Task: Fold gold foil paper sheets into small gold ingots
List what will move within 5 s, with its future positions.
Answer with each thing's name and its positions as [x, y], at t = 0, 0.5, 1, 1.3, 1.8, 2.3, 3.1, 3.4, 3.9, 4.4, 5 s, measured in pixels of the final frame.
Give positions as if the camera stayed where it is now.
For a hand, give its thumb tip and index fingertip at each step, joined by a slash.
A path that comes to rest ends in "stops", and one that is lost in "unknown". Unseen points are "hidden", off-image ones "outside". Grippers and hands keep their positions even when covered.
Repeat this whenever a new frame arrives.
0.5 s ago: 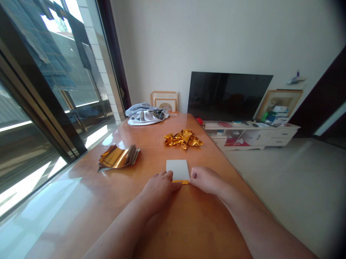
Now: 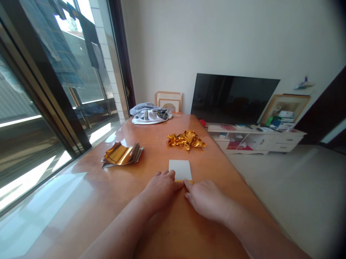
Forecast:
gold foil sheet with white backing: [181, 172] [181, 172] [181, 172] [181, 173] [180, 172] [181, 171] [179, 166] [180, 165] [182, 166] [185, 166] [182, 172]
left hand: [179, 190]/[183, 188] [180, 189]/[180, 189] [183, 191]/[187, 185] [180, 191]/[179, 191] [168, 187]/[169, 192] [171, 183]/[174, 184] [172, 173]/[173, 169] [175, 169]/[176, 163] [177, 169]/[180, 171] [182, 171]/[184, 172] [174, 166]/[177, 169]
right hand: [188, 195]/[186, 185] [196, 199]/[196, 189] [191, 198]/[190, 187] [192, 199]/[191, 189] [193, 196]/[191, 189] [192, 182]/[190, 185] [191, 176]/[184, 166] [189, 172]/[185, 172] [190, 171]/[185, 166] [191, 169]/[187, 170] [200, 164]/[195, 164]

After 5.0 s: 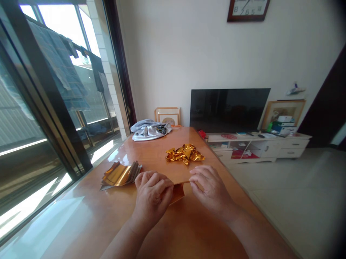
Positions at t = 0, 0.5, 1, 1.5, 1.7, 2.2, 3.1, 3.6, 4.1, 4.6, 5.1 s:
gold foil sheet with white backing: [178, 191] [182, 205] [182, 209] [180, 206] [184, 200] [175, 187] [180, 184] [177, 189] stops
left hand: [169, 185]/[172, 188] [174, 190]/[177, 192] [173, 192]/[178, 194] [165, 188]/[168, 189] [157, 184]/[161, 184] [178, 187]/[178, 195] [177, 198]/[177, 201] [169, 207]/[173, 208] [168, 200]/[170, 202] [167, 200]/[170, 202] [166, 203]/[170, 202]
right hand: [196, 181]/[192, 182] [186, 191]/[182, 189] [185, 193]/[182, 194] [187, 189]/[185, 191] [191, 184]/[189, 186] [181, 193]/[179, 194] [186, 194]/[185, 188] [190, 204]/[188, 206] [187, 197]/[187, 201] stops

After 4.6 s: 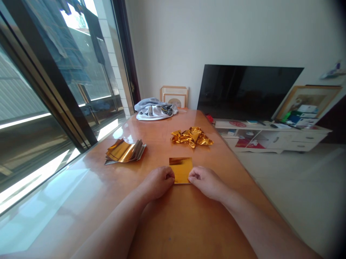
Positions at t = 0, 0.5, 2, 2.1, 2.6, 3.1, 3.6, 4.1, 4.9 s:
left hand: [171, 180]/[173, 182] [169, 182]/[173, 182] [182, 187]/[181, 192] [182, 187]/[180, 191] [180, 192]/[180, 192] [183, 191]/[188, 185] [178, 188]/[176, 193] [161, 188]/[164, 196] [170, 184]/[176, 183]
right hand: [192, 178]/[191, 181] [192, 180]/[191, 182] [197, 180]/[196, 182] [199, 179]/[198, 181] [187, 200]/[187, 181] [194, 200]/[193, 183] [195, 200]/[193, 184] unknown

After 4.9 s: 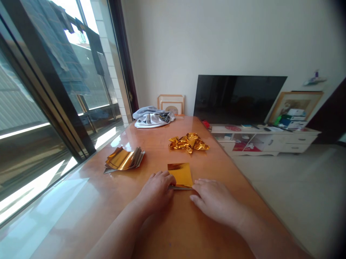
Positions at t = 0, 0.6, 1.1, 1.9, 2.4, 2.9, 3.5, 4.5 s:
gold foil sheet with white backing: [181, 176] [180, 168] [184, 168] [181, 175] [182, 173] [184, 176] [185, 179] [185, 179]
left hand: [169, 190]/[175, 188] [169, 175]/[173, 176] [184, 182]/[191, 182] [178, 180]/[185, 168] [176, 184]/[182, 177] [178, 188]/[180, 191] [176, 189]/[178, 192] [175, 187]/[177, 187]
right hand: [193, 197]/[194, 193] [187, 177]/[191, 186] [189, 172]/[189, 179] [192, 184]/[193, 189] [194, 181]/[192, 183] [192, 188]/[190, 189] [195, 187]/[195, 193] [195, 185]/[196, 186]

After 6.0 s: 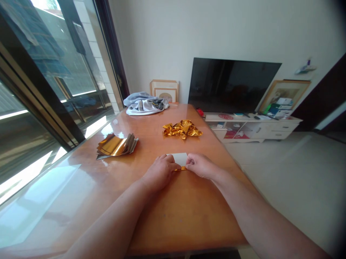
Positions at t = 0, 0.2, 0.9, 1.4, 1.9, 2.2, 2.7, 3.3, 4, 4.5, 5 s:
gold foil sheet with white backing: [180, 161] [179, 161] [177, 161] [173, 162] [175, 162] [173, 161] [172, 163] [171, 164] [173, 162] stops
left hand: [175, 169]/[182, 171] [180, 172]/[178, 177] [178, 176]/[177, 177] [177, 179]/[179, 173] [175, 178]/[176, 176] [173, 178]/[178, 173] [165, 175]/[165, 179] [158, 169]/[163, 170] [162, 171]/[169, 173] [166, 174]/[167, 179] [168, 172]/[170, 177]
right hand: [188, 167]/[188, 167] [188, 167]/[189, 168] [191, 164]/[190, 167] [177, 182]/[181, 166] [184, 179]/[192, 164] [185, 178]/[179, 165] [178, 179]/[177, 170] [165, 188]/[166, 174] [178, 185]/[180, 169] [188, 161]/[187, 164] [175, 158]/[176, 151]

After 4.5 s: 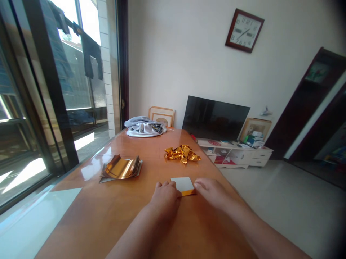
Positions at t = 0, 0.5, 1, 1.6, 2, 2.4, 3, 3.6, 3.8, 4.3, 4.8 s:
gold foil sheet with white backing: [183, 186] [180, 185] [183, 184] [184, 180] [186, 184] [188, 189] [188, 196] [187, 185] [187, 185] [185, 190] [186, 189]
left hand: [179, 198]/[178, 204] [180, 196]/[180, 202] [179, 198]/[180, 202] [176, 186]/[176, 189] [175, 187]/[174, 186] [173, 188]/[178, 188] [175, 193]/[180, 196] [189, 186]/[181, 198] [185, 187]/[180, 197] [179, 191]/[181, 189] [184, 191]/[181, 199]
right hand: [197, 185]/[194, 189] [182, 182]/[181, 175] [180, 185]/[182, 182] [187, 175]/[188, 174] [189, 183]/[187, 180] [194, 188]/[192, 181] [202, 203]/[194, 199] [194, 187]/[192, 190] [191, 184]/[192, 188] stops

